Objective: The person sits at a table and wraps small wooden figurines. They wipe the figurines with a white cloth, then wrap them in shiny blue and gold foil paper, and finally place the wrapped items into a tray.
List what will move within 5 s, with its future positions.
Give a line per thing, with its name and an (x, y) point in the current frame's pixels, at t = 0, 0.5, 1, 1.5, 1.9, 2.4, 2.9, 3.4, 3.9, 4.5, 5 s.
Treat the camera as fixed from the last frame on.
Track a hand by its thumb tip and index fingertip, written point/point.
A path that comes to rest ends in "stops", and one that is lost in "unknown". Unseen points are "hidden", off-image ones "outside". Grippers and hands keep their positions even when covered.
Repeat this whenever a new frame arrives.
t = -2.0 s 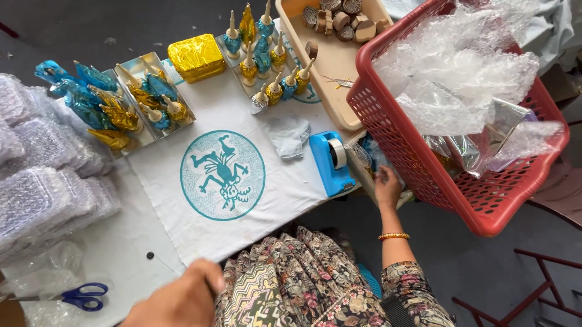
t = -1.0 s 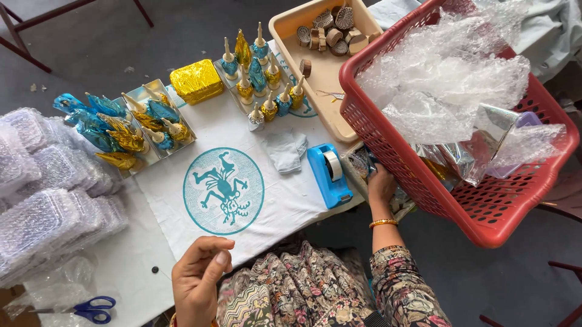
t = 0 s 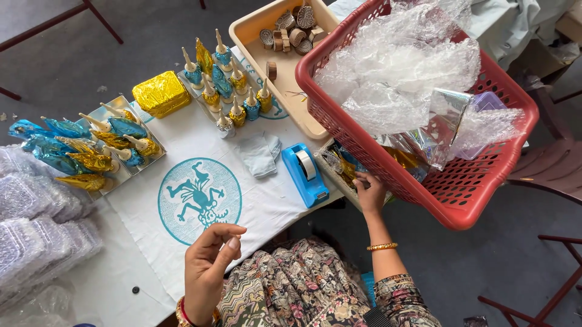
white wiping cloth: (259, 153) (259, 153) (259, 153) (259, 153) (259, 153) (259, 153) (257, 160) (238, 180) (236, 177) (238, 169) (251, 167)
gold foil sheet: (346, 169) (342, 168) (344, 166) (345, 162) (343, 165) (334, 164) (335, 174) stops
left hand: (235, 240)/(242, 232) (236, 240)/(243, 233) (229, 242)/(237, 234) (227, 241)/(234, 232) (227, 240)/(234, 233) (201, 237)/(207, 232) (194, 273)/(199, 281) (203, 256)/(207, 259) (202, 257)/(203, 257) outside outside
right hand: (355, 179)/(358, 171) (343, 185)/(344, 180) (346, 178)/(351, 176) (347, 174)/(352, 177) (348, 171)/(353, 174) (327, 168)/(330, 166) (252, 180)/(252, 153) (247, 194)/(234, 185) (240, 199)/(232, 182) (236, 202)/(226, 184) (245, 212)/(238, 190)

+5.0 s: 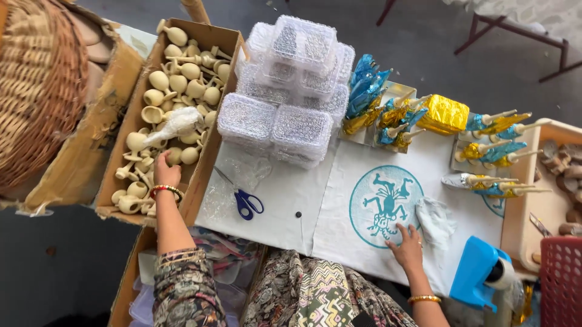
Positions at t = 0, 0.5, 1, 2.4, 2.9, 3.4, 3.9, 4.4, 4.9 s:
white wiping cloth: (436, 223) (436, 223) (436, 223) (417, 215) (418, 214) (428, 228) (440, 229) (450, 231) (441, 236)
slender wooden figurine: hidden hidden hidden (368, 195) (400, 208) (402, 211) (418, 234) (440, 230) (443, 238)
left hand: (176, 164)/(170, 153) (190, 165)/(177, 150) (191, 157)/(172, 152) (363, 225)/(374, 215) (377, 231)/(388, 230) (393, 222)/(395, 214) (418, 242)/(415, 243) (431, 236)/(427, 232) (447, 240)/(443, 237)
right hand: (385, 243)/(398, 223) (373, 252)/(392, 224) (373, 244)/(394, 222) (401, 233)/(412, 214) (425, 229)/(422, 216) (424, 238)/(430, 228) (438, 230)/(437, 227) (457, 234)/(454, 219) (453, 236)/(447, 220)

